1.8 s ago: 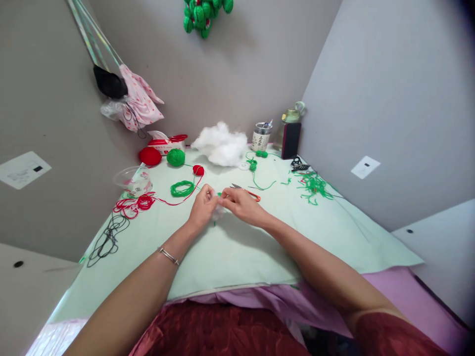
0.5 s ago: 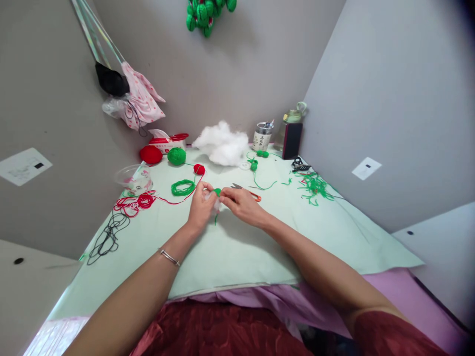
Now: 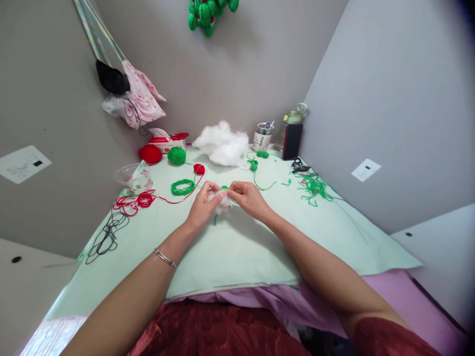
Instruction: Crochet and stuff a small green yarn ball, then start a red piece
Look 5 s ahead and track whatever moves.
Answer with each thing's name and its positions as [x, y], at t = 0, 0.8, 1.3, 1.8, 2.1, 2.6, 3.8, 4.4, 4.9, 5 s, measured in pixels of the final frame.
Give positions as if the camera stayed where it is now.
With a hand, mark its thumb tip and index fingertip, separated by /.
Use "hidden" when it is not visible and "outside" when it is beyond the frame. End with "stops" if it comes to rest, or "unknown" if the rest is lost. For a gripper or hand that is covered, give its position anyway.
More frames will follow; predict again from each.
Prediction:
right hand: [227, 192]/[234, 198] [228, 192]/[233, 200] [225, 197]/[233, 204] [226, 196]/[234, 202] [224, 206]/[230, 207] [227, 194]/[229, 201] [223, 197]/[227, 202] [221, 199]/[222, 206] [224, 195]/[225, 192] [224, 196]/[226, 198]

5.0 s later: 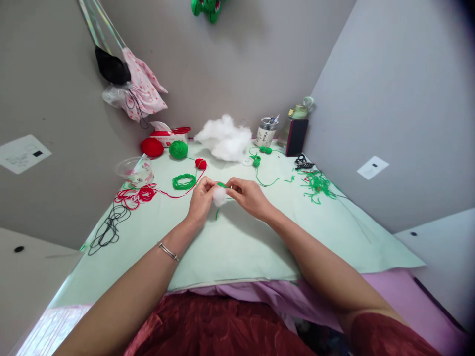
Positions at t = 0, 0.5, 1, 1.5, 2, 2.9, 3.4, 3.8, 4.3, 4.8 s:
left hand: [222, 188]/[215, 188] [231, 188]/[221, 192] [226, 189]/[218, 189] [228, 190]/[219, 188] [225, 187]/[219, 187] [225, 187]/[217, 186] [228, 187]/[218, 188] [227, 190]/[216, 188] [227, 186]/[217, 188] [231, 194]/[220, 185]

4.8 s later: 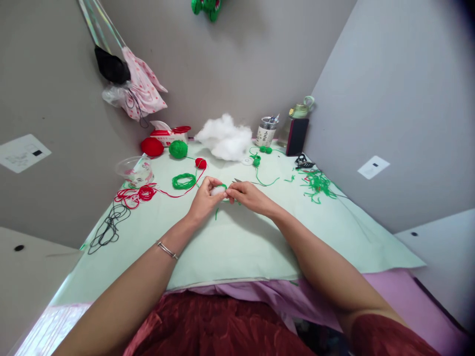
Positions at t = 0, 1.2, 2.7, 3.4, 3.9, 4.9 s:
left hand: [230, 194]/[220, 185] [226, 189]/[218, 185] [227, 187]/[217, 185] [229, 188]/[219, 185] [222, 184]/[217, 188] [225, 189]/[215, 190]

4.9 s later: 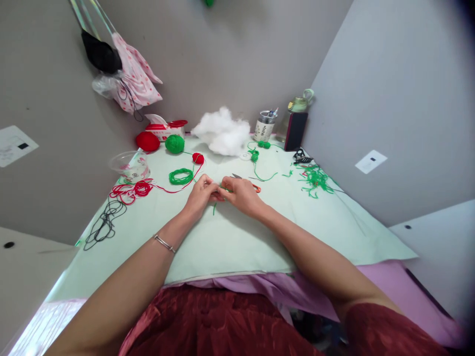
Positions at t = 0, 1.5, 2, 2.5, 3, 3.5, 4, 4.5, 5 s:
small green crocheted ball: [221, 187] [221, 177] hidden hidden hidden [206, 177] [215, 178] [216, 181] [215, 183]
small tuft of white stuffing: hidden [225, 184] [223, 182] [222, 180] [214, 182] [213, 182] [217, 186] [219, 183] [220, 181]
left hand: [223, 184]/[213, 185] [226, 179]/[217, 179] [219, 177]/[218, 175] [224, 177]/[218, 179] [218, 177]/[219, 176] [212, 180]/[205, 174] [221, 183]/[214, 177] [221, 178]/[214, 178] [222, 178]/[215, 181]

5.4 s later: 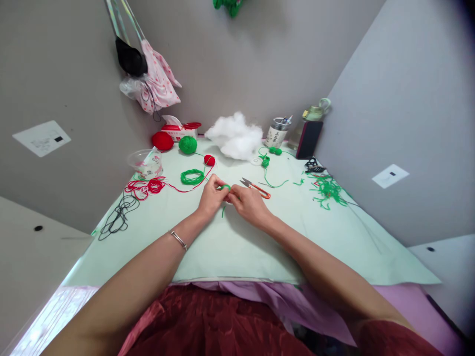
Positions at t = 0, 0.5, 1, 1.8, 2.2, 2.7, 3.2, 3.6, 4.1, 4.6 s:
small green crocheted ball: [225, 187] [230, 183] [228, 184] [229, 185] [230, 182] [223, 180] [217, 173] [221, 180] [225, 181] [225, 183]
left hand: [229, 181]/[228, 179] [236, 184]/[227, 183] [234, 185]/[228, 181] [231, 181]/[228, 182] [235, 183]/[229, 180] [224, 177]/[218, 176] [223, 175]/[219, 168] [227, 181]/[227, 177] [231, 184]/[232, 178] [231, 186]/[232, 179]
right hand: [230, 195]/[232, 201] [232, 182]/[238, 194] [232, 185]/[233, 198] [229, 193]/[234, 199] [234, 183]/[237, 195] [230, 189]/[225, 193] [251, 200]/[247, 198] [240, 186]/[232, 191] [235, 190]/[229, 195] [234, 187]/[235, 194]

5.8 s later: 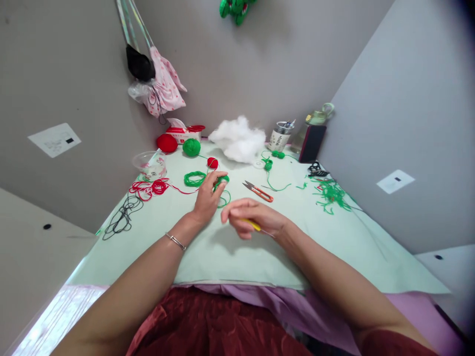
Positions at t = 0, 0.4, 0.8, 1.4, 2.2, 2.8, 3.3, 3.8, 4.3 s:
small green crocheted ball: [222, 180] [231, 186] [234, 185] [228, 186] [230, 187] [226, 179] [228, 185] [234, 185] [229, 189]
yellow-handled crochet hook: [252, 224] [249, 188] [250, 188] [250, 206] hidden hidden hidden hidden [271, 208]
left hand: [227, 184]/[227, 177] [237, 189]/[235, 182] [237, 186]/[236, 181] [233, 187]/[232, 181] [231, 188]/[235, 183] [230, 181]/[225, 176] [233, 185]/[224, 182] [238, 190]/[239, 183] [237, 187]/[234, 187]
right hand: [231, 209]/[224, 220] [232, 186]/[240, 192] [235, 187]/[242, 193] [236, 195]/[231, 202] [231, 194]/[232, 201] [240, 192]/[238, 188] [247, 176]/[247, 185] [233, 187]/[237, 199] [236, 196]/[233, 204]

